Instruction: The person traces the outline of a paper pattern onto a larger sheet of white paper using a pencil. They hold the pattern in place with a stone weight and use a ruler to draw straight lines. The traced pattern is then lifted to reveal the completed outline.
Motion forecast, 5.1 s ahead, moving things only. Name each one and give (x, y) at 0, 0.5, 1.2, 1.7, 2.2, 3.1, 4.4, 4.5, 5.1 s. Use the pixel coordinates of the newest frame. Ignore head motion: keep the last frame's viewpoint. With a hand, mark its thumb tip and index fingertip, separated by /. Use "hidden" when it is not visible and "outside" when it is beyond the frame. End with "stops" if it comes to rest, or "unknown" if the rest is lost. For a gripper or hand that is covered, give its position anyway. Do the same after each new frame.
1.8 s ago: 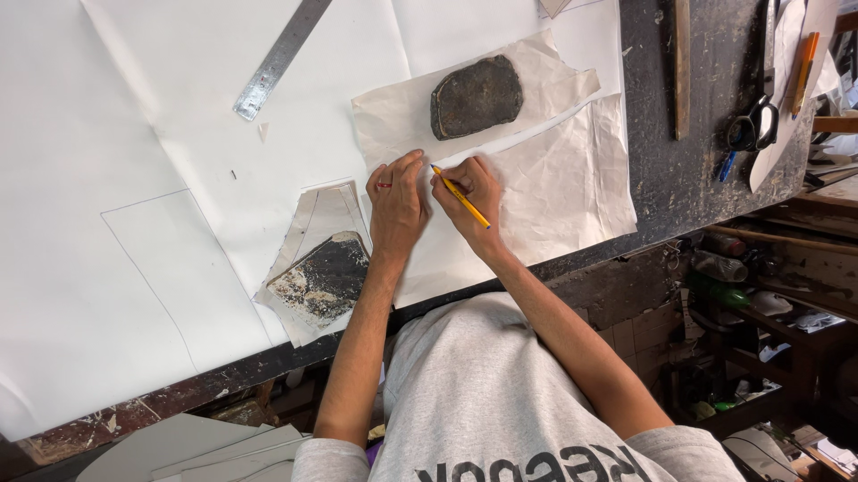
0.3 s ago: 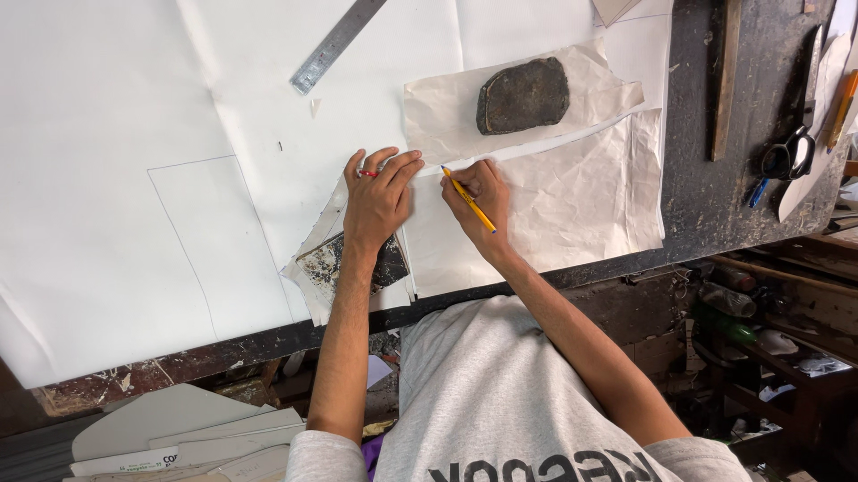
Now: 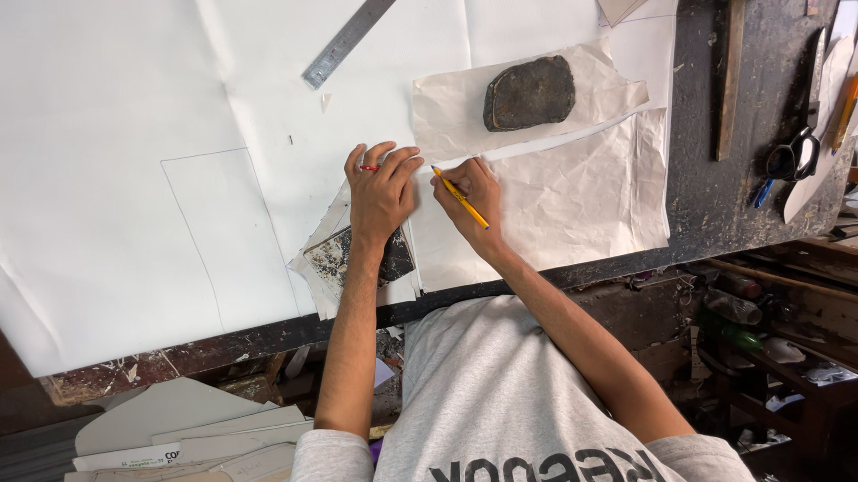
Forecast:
yellow pen: (460, 197) (452, 197) (452, 196) (453, 195) (453, 192) (487, 191) (465, 135) stops
left hand: (406, 173)/(419, 163) (404, 171)/(418, 164) (406, 169)/(419, 163) (407, 170)/(419, 163) (407, 170)/(419, 163) (407, 168)/(419, 161) (474, 191)/(457, 157) stops
right hand: (438, 181)/(446, 181) (430, 183)/(438, 183) (426, 182)/(434, 180) (427, 182)/(435, 181) (427, 180)/(435, 180) (455, 174)/(466, 169) (438, 147)/(440, 137) (437, 147)/(441, 138) (438, 139)/(443, 130)

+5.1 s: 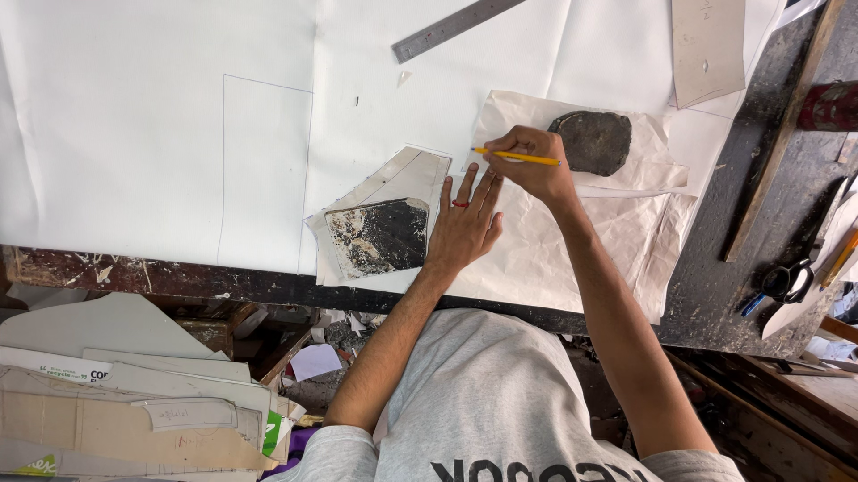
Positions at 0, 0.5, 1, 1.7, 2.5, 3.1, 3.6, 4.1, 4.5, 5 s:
yellow pen: (516, 157) (516, 153) (523, 144) (522, 136) (526, 128) (528, 122) (531, 112) (528, 110) (528, 106) (518, 167)
left hand: (500, 215)/(497, 177) (501, 215)/(498, 178) (500, 216)/(499, 178) (500, 217)/(498, 179) (499, 216)/(498, 179) (498, 217)/(497, 180) (497, 217)/(496, 180) (493, 218)/(493, 180) (491, 215)/(492, 175) (483, 207)/(483, 175)
right hand: (488, 154)/(495, 148) (489, 154)/(494, 146) (493, 144)/(500, 138) (493, 138)/(500, 132) (496, 127)/(504, 123) (497, 119)/(507, 116) (497, 111)/(508, 109) (496, 103)/(506, 102) (496, 95)/(505, 93) (498, 159)/(499, 156)

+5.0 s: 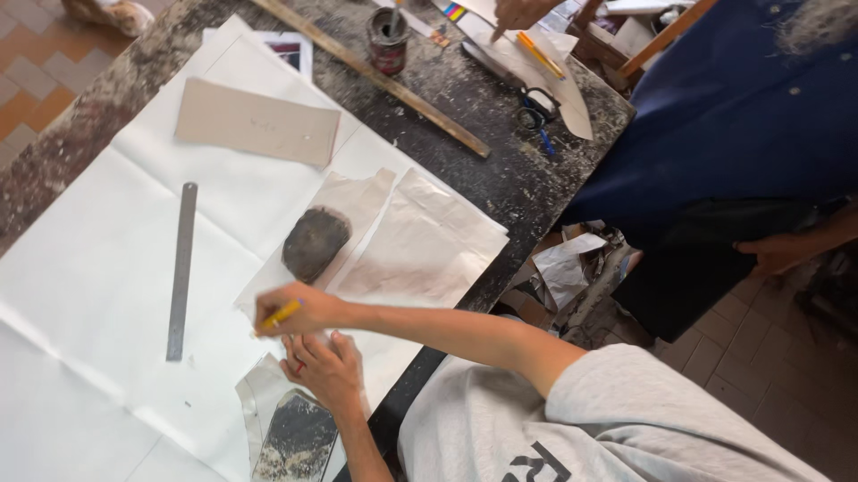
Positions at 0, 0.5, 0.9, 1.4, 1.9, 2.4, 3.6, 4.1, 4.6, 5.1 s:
yellow pen: (276, 319) (488, 261) (541, 201) (545, 206) (543, 206) (549, 210) (307, 274) (291, 301) (285, 312) (282, 312)
left hand: (334, 333)/(303, 325) (328, 338)/(298, 324) (328, 339)/(298, 325) (331, 336)/(298, 324) (331, 340)/(296, 326) (337, 336)/(303, 323) (300, 315)/(273, 301) (287, 327)/(269, 306) (285, 333)/(259, 320) (283, 342)/(259, 320)
right hand: (252, 338)/(259, 330) (464, 264)/(461, 260) (519, 186)/(517, 185) (523, 190)/(521, 190) (521, 190)/(520, 192) (525, 193)/(524, 193) (291, 286)/(285, 278) (268, 304)/(271, 299) (262, 312)/(271, 307) (257, 312)/(267, 309)

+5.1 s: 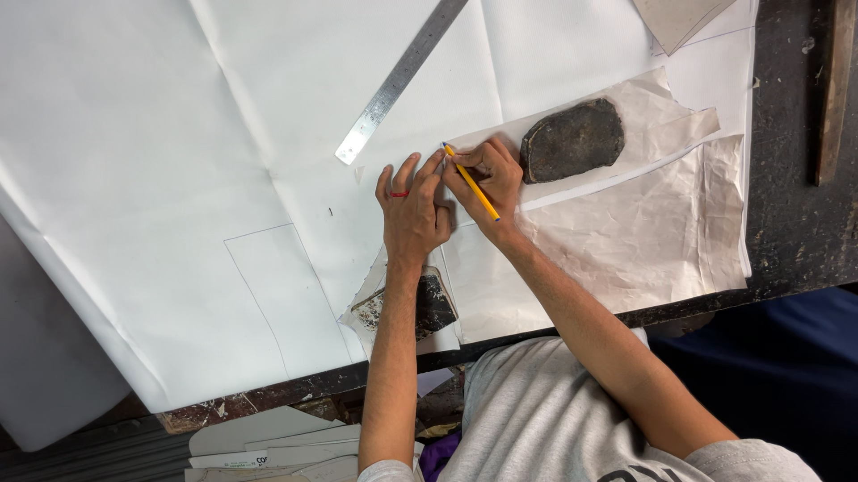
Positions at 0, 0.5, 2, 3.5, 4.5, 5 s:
yellow pen: (472, 182) (471, 183) (493, 179) (537, 115) (563, 108) (576, 100)
left hand: (435, 200)/(439, 169) (435, 200)/(439, 169) (442, 199)/(450, 151) stops
right hand: (447, 161)/(459, 165) (447, 165)/(457, 166) (473, 154)/(485, 159) (515, 132)/(511, 123) (542, 123)/(537, 116) (550, 115)/(545, 108)

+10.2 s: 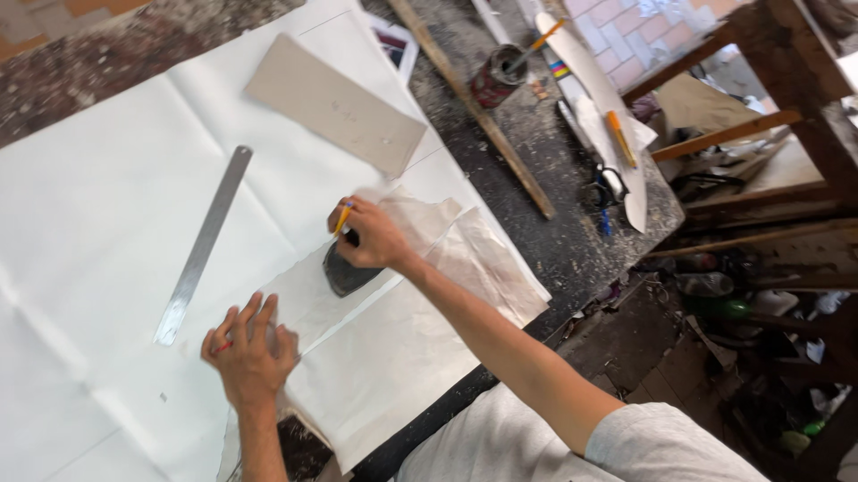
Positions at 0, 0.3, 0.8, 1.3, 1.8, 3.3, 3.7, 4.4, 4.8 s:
yellow pen: (343, 220) (341, 219) (338, 219) (338, 218) (337, 218) (352, 210) (353, 211) (382, 199) (381, 211)
right hand: (346, 241)/(339, 233) (342, 242)/(338, 232) (343, 243)/(338, 235) (343, 242)/(337, 234) (339, 243)/(336, 236) (347, 228)/(342, 224) (348, 228)/(343, 224) (365, 211)/(364, 206) (367, 223)/(363, 216)

